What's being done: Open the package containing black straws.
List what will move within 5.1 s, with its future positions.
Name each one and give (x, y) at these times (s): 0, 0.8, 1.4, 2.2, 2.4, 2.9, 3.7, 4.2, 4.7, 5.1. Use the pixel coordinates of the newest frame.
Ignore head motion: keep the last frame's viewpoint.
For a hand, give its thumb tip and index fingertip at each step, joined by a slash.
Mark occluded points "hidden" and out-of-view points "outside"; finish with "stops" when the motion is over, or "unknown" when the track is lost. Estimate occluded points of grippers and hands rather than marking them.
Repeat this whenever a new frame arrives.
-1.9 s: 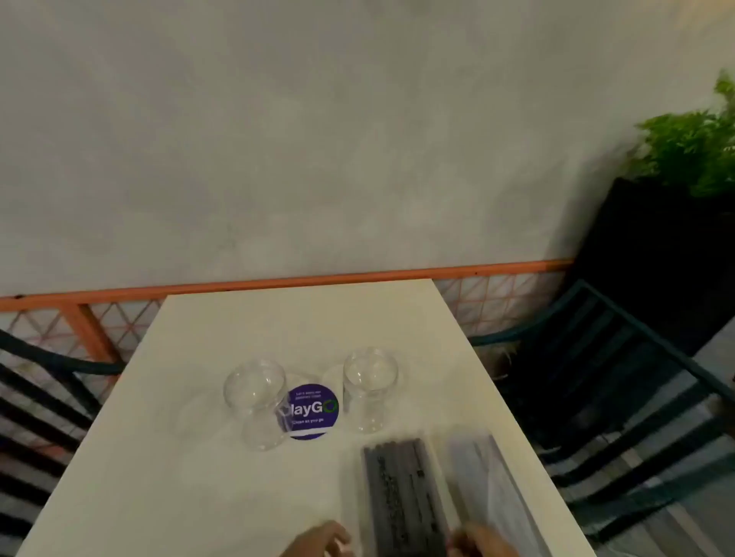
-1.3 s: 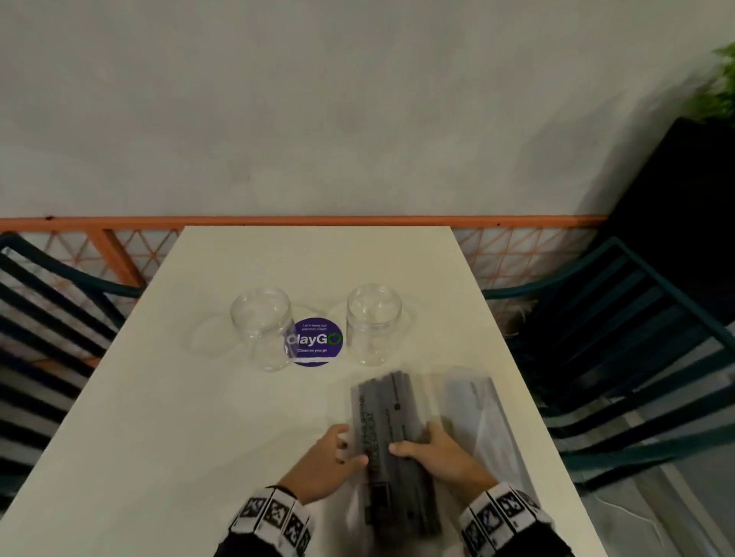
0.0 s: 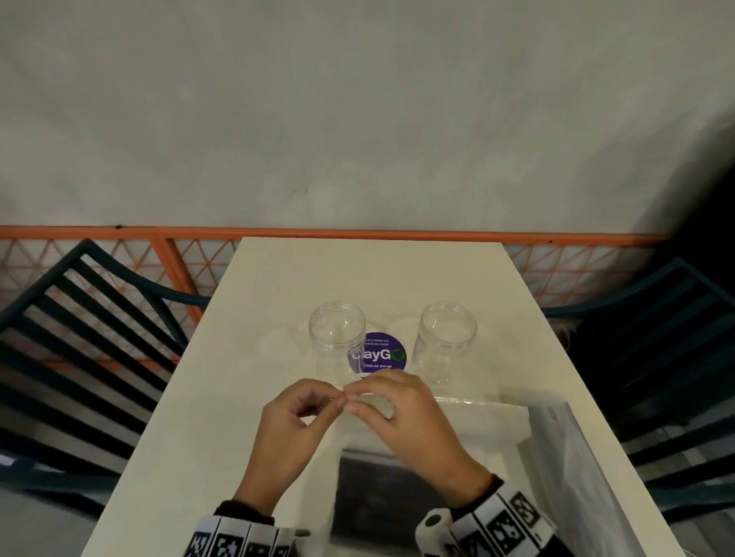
translucent plastic bag: (402, 477) (391, 463) (383, 444) (380, 443) (376, 443) (375, 445) (379, 432) (381, 418) (389, 429) (392, 419)
bundle of black straws: (385, 503) (393, 509) (371, 491) (370, 488) (367, 495) (370, 500) (375, 477) (380, 447) (393, 445) (392, 446)
left hand: (342, 402)/(345, 402) (308, 395)/(312, 396) (354, 395)/(355, 384) (329, 398)/(339, 385) (317, 401)/(321, 383) (329, 404)/(324, 389) (327, 395)/(344, 388) (307, 405)/(300, 395) (332, 396)/(355, 408) (304, 379)/(341, 396)
right hand: (346, 405)/(340, 388) (424, 403)/(417, 406) (459, 415)/(456, 416) (442, 408)/(438, 395) (447, 426)/(440, 410) (419, 413)/(414, 417) (453, 390)/(436, 383) (460, 387)/(463, 379) (435, 392)/(422, 380) (476, 377)/(460, 379)

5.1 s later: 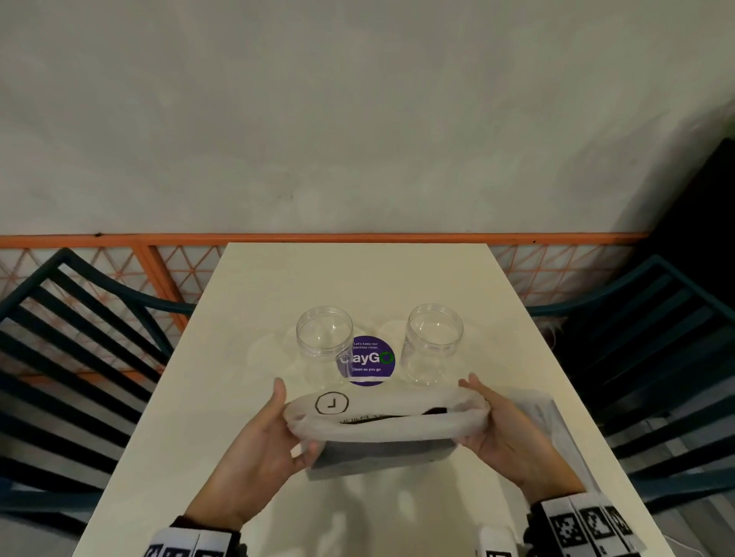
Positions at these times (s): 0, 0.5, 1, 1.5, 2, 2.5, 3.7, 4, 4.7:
translucent plastic bag: (381, 423) (368, 432) (384, 440) (366, 444) (368, 444) (367, 445) (371, 448) (370, 444) (365, 452)
bundle of black straws: (381, 450) (363, 443) (393, 449) (370, 442) (370, 465) (364, 442) (371, 450) (365, 438) (365, 444)
left hand: (291, 386)/(329, 402) (312, 423)/(294, 407) (308, 446)/(319, 441) (307, 422)/(319, 422) (314, 449)/(303, 404) (311, 427)/(307, 426) (297, 449)/(284, 432) (293, 428)/(303, 432) (317, 448)/(340, 426)
right hand: (463, 378)/(447, 381) (442, 409)/(436, 413) (453, 420)/(446, 401) (424, 429)/(415, 432) (437, 420)/(444, 397) (426, 418)/(419, 413) (440, 435)/(451, 432) (429, 435)/(440, 425) (413, 432)/(399, 425)

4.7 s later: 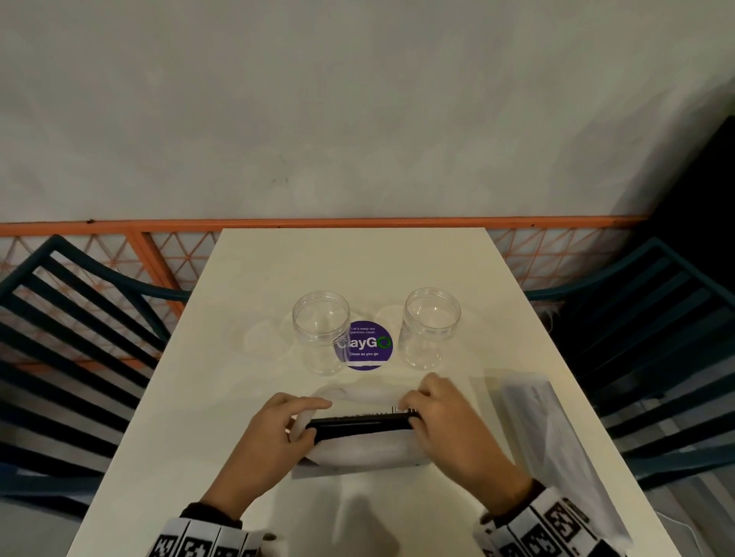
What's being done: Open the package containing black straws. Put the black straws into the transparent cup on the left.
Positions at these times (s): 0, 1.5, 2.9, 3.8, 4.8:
translucent plastic bag: (362, 434) (366, 426) (365, 418) (358, 425) (351, 435)
bundle of black straws: (362, 426) (364, 424) (385, 399) (384, 395) (365, 391)
left hand: (314, 431)/(337, 408) (313, 403)/(311, 411) (327, 400)/(321, 409) (332, 401)/(325, 404) (304, 373)/(306, 379)
right hand: (409, 414)/(396, 407) (390, 413)/(388, 391) (372, 413)/(374, 360) (363, 415)/(368, 359) (388, 445)/(388, 395)

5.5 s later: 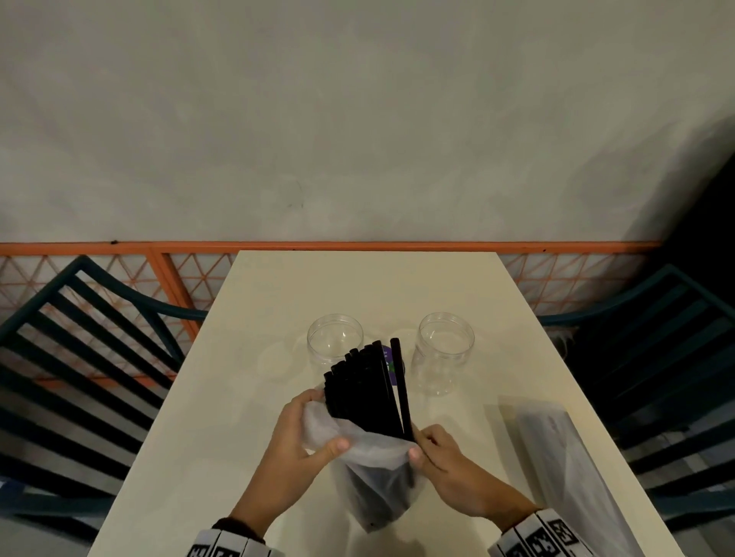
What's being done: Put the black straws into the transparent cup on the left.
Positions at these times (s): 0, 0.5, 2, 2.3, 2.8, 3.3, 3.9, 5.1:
translucent plastic bag: (367, 465) (376, 457) (393, 467) (396, 472) (392, 478) (394, 474) (426, 384) (378, 252)
bundle of black straws: (370, 408) (371, 396) (397, 405) (408, 416) (402, 436) (403, 437) (378, 371) (347, 313)
left hand: (346, 442)/(326, 391) (364, 434)/(337, 431) (404, 395)/(403, 346) (421, 410)/(417, 369) (408, 402)/(410, 396) (409, 406)/(408, 405) (349, 357)/(350, 321) (354, 345)/(321, 319)
right hand: (413, 448)/(396, 422) (406, 430)/(422, 433) (403, 459)/(413, 409) (400, 469)/(405, 418) (405, 472)/(390, 441) (398, 479)/(414, 444) (428, 382)/(421, 347) (349, 308)/(333, 294)

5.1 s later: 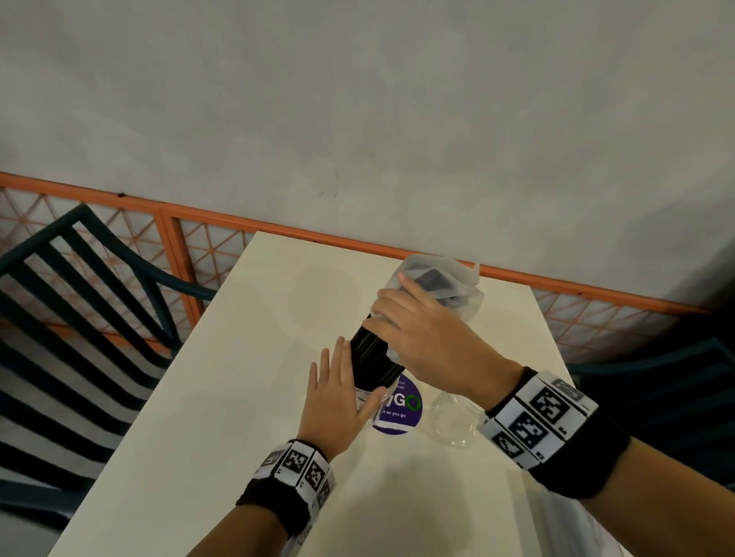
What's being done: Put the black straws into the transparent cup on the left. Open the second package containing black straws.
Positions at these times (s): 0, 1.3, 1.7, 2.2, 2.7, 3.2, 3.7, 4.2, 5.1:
translucent plastic bag: (436, 287) (417, 306) (418, 501) outside outside outside outside outside outside
black-zip package of straws: (568, 523) (568, 523) (568, 523) (568, 523) (568, 523) (568, 523) (568, 523) (568, 523) outside
left hand: (384, 388)/(346, 342) (375, 355)/(363, 330) (281, 465)/(295, 459) outside outside (184, 542)/(195, 536) outside/(211, 552) outside outside
right hand: (390, 347)/(374, 327) (437, 363)/(444, 296) (489, 459)/(487, 442) outside outside/(389, 533) outside outside outside outside

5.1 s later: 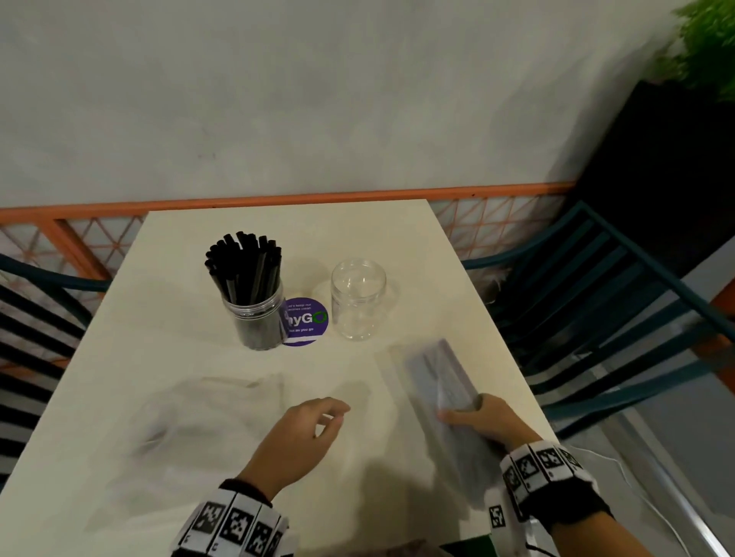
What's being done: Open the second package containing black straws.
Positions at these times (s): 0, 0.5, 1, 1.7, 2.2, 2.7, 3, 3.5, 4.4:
black-zip package of straws: (459, 416) (403, 417) (389, 417) (360, 421) (340, 386) (336, 374) (342, 371) (348, 381) (348, 388)
left hand: (340, 415)/(355, 410) (330, 392)/(333, 386) (313, 428)/(320, 419) (322, 346)/(326, 344) (230, 296)/(234, 294) (334, 307)/(345, 303) (293, 295)/(290, 321) (315, 327)/(313, 307) (278, 341)/(283, 338)
right hand: (432, 418)/(462, 412) (405, 432)/(389, 398) (398, 425)/(387, 398) (324, 351)/(323, 341) (434, 302)/(433, 300) (432, 318)/(430, 309) (452, 311)/(447, 308) (417, 321)/(414, 313) (419, 326)/(407, 323)

